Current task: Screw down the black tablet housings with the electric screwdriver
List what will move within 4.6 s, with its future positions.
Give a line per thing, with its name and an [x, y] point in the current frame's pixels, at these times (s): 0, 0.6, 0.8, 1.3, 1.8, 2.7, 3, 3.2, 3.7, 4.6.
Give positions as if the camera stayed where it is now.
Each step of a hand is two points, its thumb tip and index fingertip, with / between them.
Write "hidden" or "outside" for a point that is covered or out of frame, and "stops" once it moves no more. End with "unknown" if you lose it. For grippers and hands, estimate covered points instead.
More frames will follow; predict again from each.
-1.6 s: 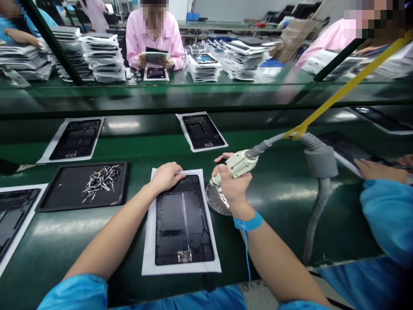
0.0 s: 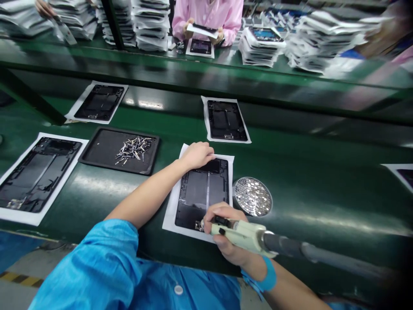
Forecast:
pale green electric screwdriver: [243, 235] [320, 199] [317, 200] [301, 190] [299, 189] [309, 186] [309, 188] [312, 188] [310, 187] [309, 186]
black tablet housing on white sheet: [202, 194] [214, 196] [217, 196] [183, 98] [162, 90] stops
black tablet housing on white sheet: [226, 120] [226, 120] [226, 120] [226, 120] [221, 111] [200, 223] [205, 227] stops
left hand: [214, 156]/[210, 157] [175, 192]/[166, 196] [167, 182]/[164, 187] [138, 104]/[136, 106] [206, 136]/[206, 136] [202, 272]/[200, 267] [187, 248]/[186, 238] [141, 162]/[143, 166] [136, 152]/[139, 155] [148, 159]/[147, 157]
right hand: [214, 238]/[215, 210] [289, 190]/[289, 180] [282, 190]/[287, 180] [274, 180]/[277, 175] [270, 180]/[274, 176] [281, 176]/[282, 172] [281, 176]/[282, 173] [280, 176]/[281, 176] [278, 176]/[279, 176] [276, 177]/[279, 175]

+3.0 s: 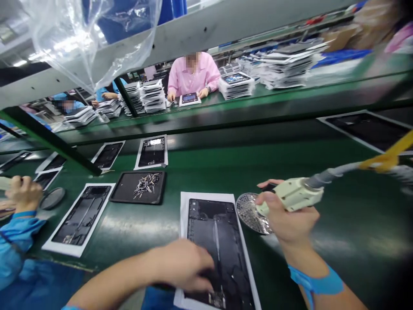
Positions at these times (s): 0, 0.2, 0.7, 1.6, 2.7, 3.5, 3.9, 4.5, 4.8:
pale green electric screwdriver: [292, 195] [293, 194] [292, 194] [292, 194] [284, 185] [273, 178] [278, 181] [244, 200] [244, 200]
left hand: [203, 279]/[202, 268] [155, 194]/[156, 197] [151, 187]/[154, 189] [158, 190]/[158, 189] [194, 207]/[193, 202] [191, 199]/[193, 201] [193, 198]/[196, 199] [220, 224]/[219, 224] [219, 223]/[219, 225]
right hand: [262, 188]/[268, 185] [262, 188]/[267, 188] [261, 188]/[266, 188] [261, 189]/[266, 187] [258, 180]/[264, 176] [249, 175]/[257, 172] [255, 176]/[260, 174] [226, 199]/[230, 190] [227, 200]/[230, 190]

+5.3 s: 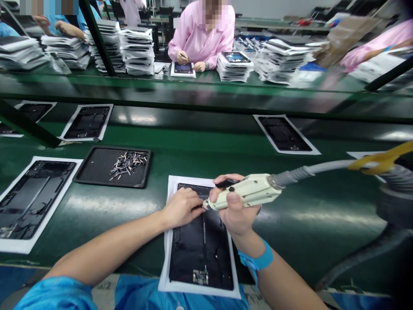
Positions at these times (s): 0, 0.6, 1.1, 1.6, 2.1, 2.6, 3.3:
pale green electric screwdriver: [246, 191] [199, 170] [196, 169] [261, 168] [278, 166] [277, 166] [243, 193]
black tablet housing on white sheet: [201, 236] [201, 236] [201, 236] [198, 234] [193, 189] [193, 189] [195, 185]
left hand: [205, 211]/[202, 206] [178, 175]/[180, 180] [179, 175]/[181, 180] [196, 185]/[193, 177] [195, 156]/[193, 158] [195, 154]/[193, 157] [194, 151]/[194, 153]
right hand: [228, 191]/[230, 179] [180, 172]/[185, 163] [177, 172]/[182, 163] [234, 166]/[241, 157] [254, 161]/[262, 156] [254, 161]/[261, 157] [224, 194]/[224, 180]

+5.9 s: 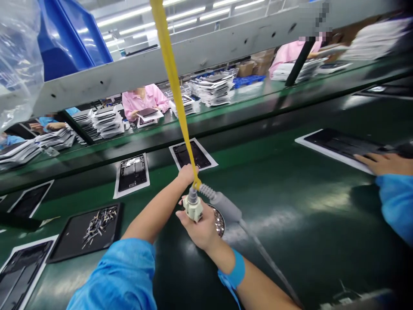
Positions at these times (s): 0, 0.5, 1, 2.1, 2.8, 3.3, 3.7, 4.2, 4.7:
pale green electric screwdriver: [193, 207] [224, 195] [211, 197] [210, 198] [209, 198] [209, 197] [209, 197] [208, 199] [206, 199]
black tablet housing on white sheet: [192, 156] [165, 200] [167, 278] [171, 274] [171, 274] [171, 274] [171, 274] [171, 274] [172, 271]
left hand: [194, 171]/[196, 172] [153, 219]/[156, 226] outside [102, 232]/[103, 235] [107, 237]/[102, 247] [145, 232]/[141, 238] [148, 227]/[141, 237] [164, 268]/[158, 266] outside
right hand: [179, 210]/[181, 201] [201, 197]/[204, 191] [191, 200]/[197, 193] [190, 200]/[197, 193] [190, 201]/[196, 194] stops

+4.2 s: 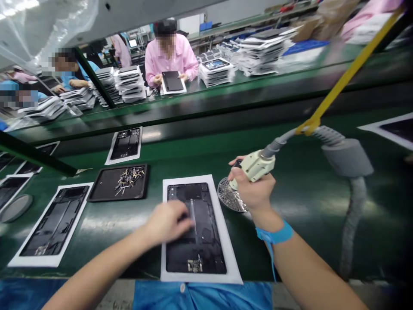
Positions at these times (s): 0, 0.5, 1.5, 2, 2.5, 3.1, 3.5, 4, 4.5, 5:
pale green electric screwdriver: [254, 167] [251, 167] [246, 167] [244, 167] [172, 171] [179, 169] [254, 161] [252, 161] [255, 162] [215, 197]
black tablet housing on white sheet: [194, 227] [192, 226] [194, 231] [194, 231] [194, 231] [194, 231] [194, 231] [194, 231] [193, 228] [190, 191]
left hand: [189, 222]/[182, 219] [215, 286]/[209, 279] [166, 177]/[167, 181] [167, 177]/[170, 178] [172, 181]/[174, 184] [170, 180]/[173, 181] [170, 178]/[172, 180] [169, 178]/[172, 181] [184, 184]/[182, 178] [191, 160]/[190, 162]
right hand: [231, 166]/[236, 162] [229, 167]/[233, 163] [224, 168]/[230, 161] [219, 166]/[225, 160] [157, 177]/[161, 168] [165, 174]/[170, 164] [232, 160]/[241, 153] [230, 160]/[238, 154] [232, 161]/[240, 154] [199, 202]/[201, 186]

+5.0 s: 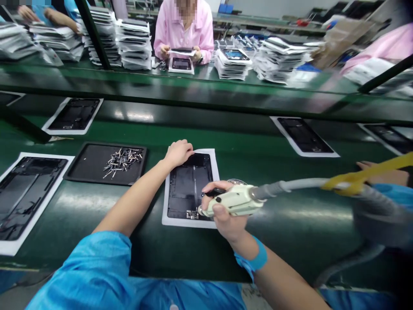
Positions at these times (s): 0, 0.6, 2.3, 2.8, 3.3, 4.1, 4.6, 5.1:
pale green electric screwdriver: [234, 201] [219, 203] [272, 180] [279, 180] [285, 175] [278, 175] [276, 175] [284, 178]
black tablet housing on white sheet: [191, 186] [190, 185] [176, 110] stops
black tablet housing on white sheet: [27, 196] [27, 196] [13, 206] outside hidden [207, 248] [205, 245] [205, 245]
left hand: [193, 152]/[191, 153] [191, 150]/[189, 148] outside outside [123, 188]/[122, 177] [168, 231]/[162, 223] [118, 169]/[120, 171] [114, 170]/[119, 170]
right hand: [214, 204]/[216, 185] [195, 210]/[200, 191] [247, 173]/[249, 171] [250, 173]/[253, 172] [259, 171]/[259, 164] [252, 170]/[254, 165] [250, 171]/[253, 165] [254, 171]/[256, 167]

